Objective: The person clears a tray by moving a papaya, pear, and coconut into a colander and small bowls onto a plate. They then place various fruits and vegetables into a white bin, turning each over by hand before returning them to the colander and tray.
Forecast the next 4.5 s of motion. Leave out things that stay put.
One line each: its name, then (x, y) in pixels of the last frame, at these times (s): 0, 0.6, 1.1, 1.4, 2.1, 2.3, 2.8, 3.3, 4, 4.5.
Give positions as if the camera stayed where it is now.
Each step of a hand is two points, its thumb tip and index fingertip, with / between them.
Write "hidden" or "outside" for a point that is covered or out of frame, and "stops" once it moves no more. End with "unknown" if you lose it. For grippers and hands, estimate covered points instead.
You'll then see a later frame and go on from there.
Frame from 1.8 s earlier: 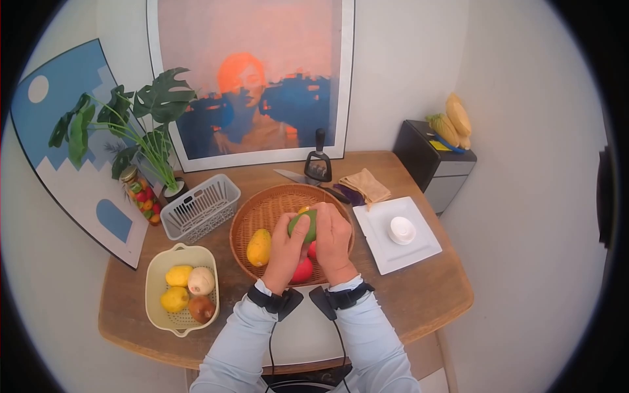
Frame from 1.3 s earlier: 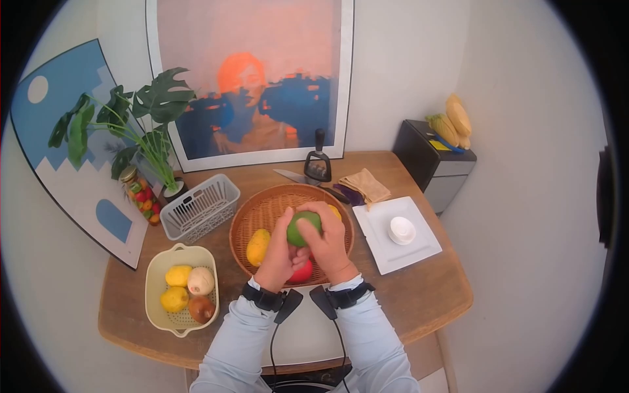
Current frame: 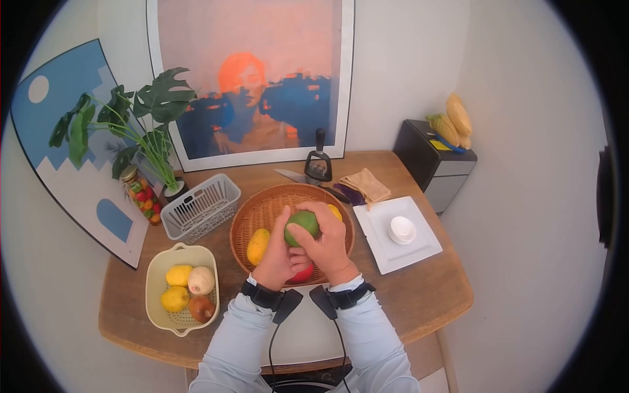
green avocado: (302, 228) (313, 222) (307, 266) (316, 312) (318, 303) (316, 312) (320, 320) (313, 320) (318, 318) (319, 320)
left hand: (286, 208)/(309, 231) (294, 218)/(301, 228) (299, 255)/(309, 271) (318, 326)/(321, 316) (308, 329)/(300, 317) (315, 329)/(309, 321) (306, 341)/(310, 321) (314, 344)/(316, 326) (306, 339)/(311, 318) (312, 339)/(316, 325)
right hand: (300, 218)/(305, 209) (299, 215)/(311, 211) (290, 290)/(293, 260) (312, 330)/(308, 309) (321, 319)/(317, 301) (311, 329)/(306, 311) (319, 333)/(314, 318) (316, 338)/(314, 325) (316, 331)/(306, 309) (319, 338)/(316, 322)

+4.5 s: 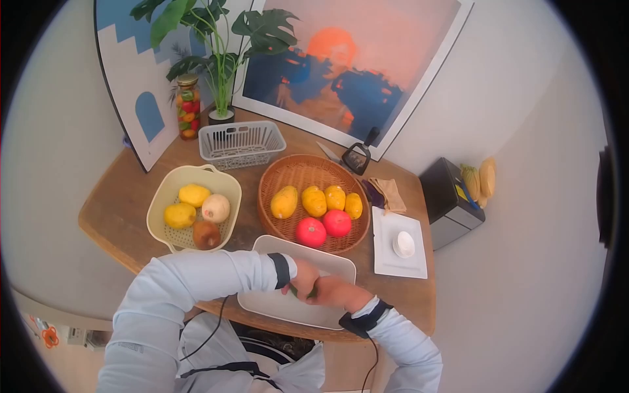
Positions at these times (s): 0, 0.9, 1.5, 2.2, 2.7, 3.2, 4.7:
green avocado: (305, 291) (304, 199) (299, 209) stops
pale cream onion: (215, 208) (217, 208) (219, 207) (282, 242) (309, 306) (286, 301) (308, 282)
left hand: (301, 304)/(306, 292) (291, 197)/(283, 193) (222, 216)/(221, 201) (273, 261)/(286, 233) (306, 276)/(317, 266) (299, 271)/(307, 265) (291, 268)/(296, 260)
right hand: (306, 305)/(307, 290) (304, 240)/(307, 232) (303, 281)/(302, 276) (323, 289)/(322, 283) (333, 302)/(334, 288) (286, 312)/(276, 284) (304, 294)/(310, 276)

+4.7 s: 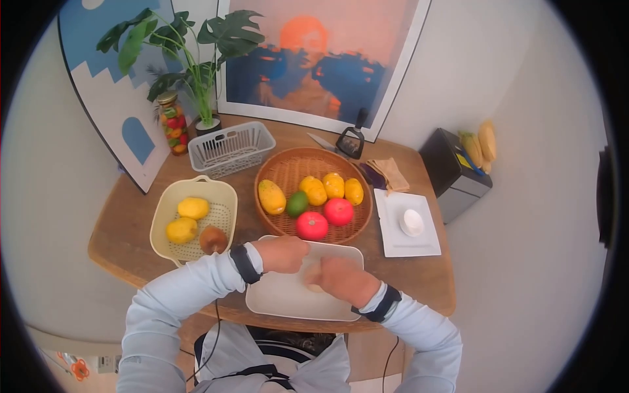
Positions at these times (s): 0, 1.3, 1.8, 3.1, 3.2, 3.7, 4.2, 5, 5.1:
pale cream onion: (314, 277) (318, 291) (315, 294) (335, 194) (338, 192) (336, 193) (337, 195) (335, 193) (345, 192)
left hand: (295, 265)/(300, 256) (287, 264)/(291, 255) (290, 267)/(293, 256) (329, 178)/(336, 181) (322, 175)/(332, 177) (318, 173)/(342, 178) (323, 173)/(349, 181) (324, 172)/(348, 180) (328, 176)/(349, 183)
right hand: (313, 289)/(317, 270) (317, 300)/(311, 272) (325, 311)/(311, 283) (339, 187)/(344, 181) (341, 185)/(345, 179) (338, 187)/(346, 176) (326, 194)/(343, 177) (327, 190)/(347, 171) (335, 190)/(355, 174)

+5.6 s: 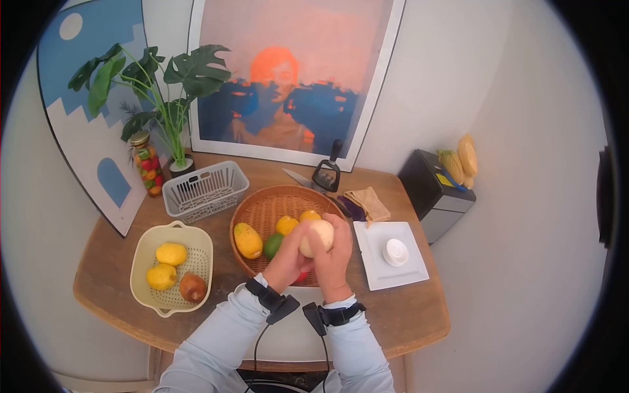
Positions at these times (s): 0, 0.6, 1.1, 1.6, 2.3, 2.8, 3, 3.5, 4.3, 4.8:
left hand: (301, 220)/(324, 227) (296, 217)/(324, 224) (299, 219)/(323, 224) (298, 218)/(324, 225) (306, 220)/(327, 229) (302, 221)/(322, 228) (314, 228)/(326, 232) (319, 234)/(321, 232) (309, 227)/(319, 231) (304, 224)/(319, 229)
right hand: (307, 236)/(325, 218) (307, 235)/(323, 216) (310, 234)/(325, 215) (302, 242)/(324, 216) (323, 233)/(328, 221) (311, 236)/(316, 223) (325, 230)/(328, 222) stops

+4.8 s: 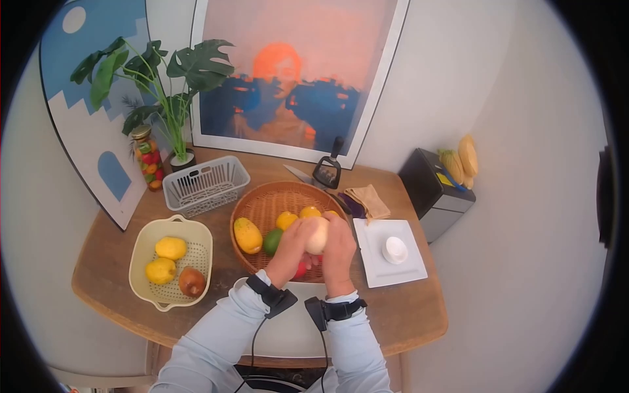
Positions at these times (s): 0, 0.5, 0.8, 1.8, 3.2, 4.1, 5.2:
right hand: (326, 224)/(325, 214) (313, 227)/(320, 215) (329, 223)/(326, 217) (308, 229)/(316, 214) (300, 233)/(313, 218) (308, 229)/(320, 214) (333, 222)/(329, 219)

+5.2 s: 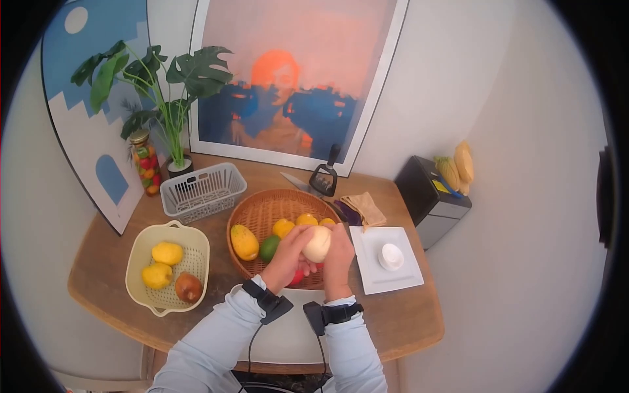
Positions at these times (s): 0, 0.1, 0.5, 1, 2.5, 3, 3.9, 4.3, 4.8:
pale cream onion: (316, 244) (312, 240) (304, 241) (307, 244) (304, 242) (307, 240) (303, 251) (295, 328) (302, 325)
left hand: (304, 228)/(319, 236) (298, 223)/(316, 230) (296, 222)/(310, 224) (297, 228)/(308, 230) (293, 222)/(314, 229) (293, 220)/(312, 225) (296, 225)/(306, 251) (300, 313)/(284, 305) (282, 321)/(280, 308)
right hand: (329, 229)/(325, 226) (319, 229)/(320, 223) (305, 234)/(310, 225) (303, 237)/(310, 229) (304, 234)/(312, 221) (303, 235)/(315, 222) (287, 261)/(304, 235) (290, 342)/(293, 323) (300, 336)/(301, 316)

